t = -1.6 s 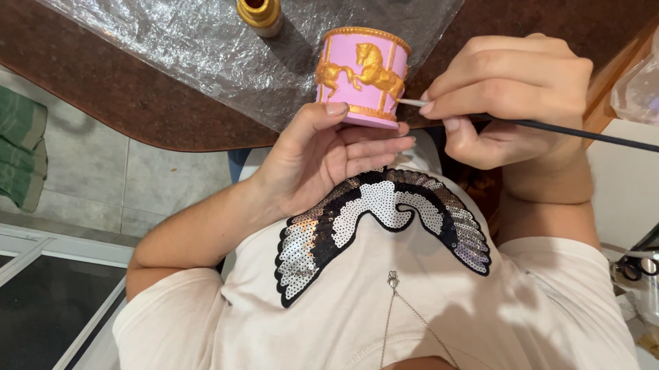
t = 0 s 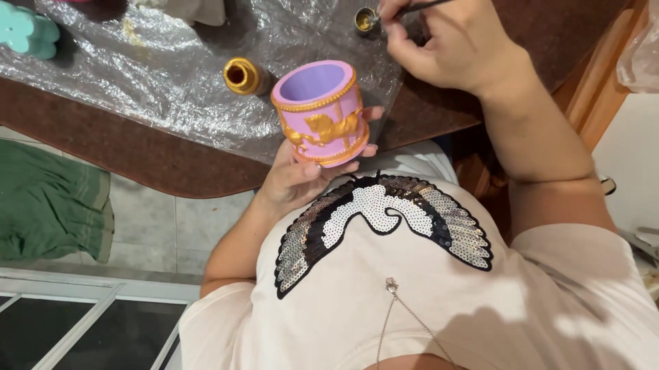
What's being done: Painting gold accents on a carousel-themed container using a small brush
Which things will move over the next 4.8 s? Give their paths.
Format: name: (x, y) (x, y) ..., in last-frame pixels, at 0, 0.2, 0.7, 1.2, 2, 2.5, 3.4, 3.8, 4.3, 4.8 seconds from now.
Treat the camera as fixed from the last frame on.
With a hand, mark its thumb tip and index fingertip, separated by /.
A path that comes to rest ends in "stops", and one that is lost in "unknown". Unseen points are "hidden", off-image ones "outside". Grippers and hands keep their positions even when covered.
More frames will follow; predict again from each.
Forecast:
pink and gold carousel container: (320, 113) (322, 113) (332, 117) (319, 96) (314, 94) (314, 96) (314, 96) (312, 96) (313, 95) hidden
thin black paintbrush: (415, 8) (409, 12) outside (496, 76) (414, 128) (413, 131) (408, 140) (404, 146) stops
left hand: (320, 172)/(352, 114) (327, 174)/(355, 113) (332, 177)/(361, 106) (323, 158)/(349, 99) (325, 154)/(350, 103) (326, 157)/(352, 104) (327, 156)/(349, 102) stops
right hand: (398, 22)/(390, 20) (391, 19)/(381, 15) (387, 5)/(384, 7) (417, 58)/(420, 61) (370, 101)/(365, 103) (370, 105)/(363, 104) (367, 108)/(364, 108) (371, 101)/(358, 114) (368, 102)/(358, 114) (373, 102)/(358, 114)

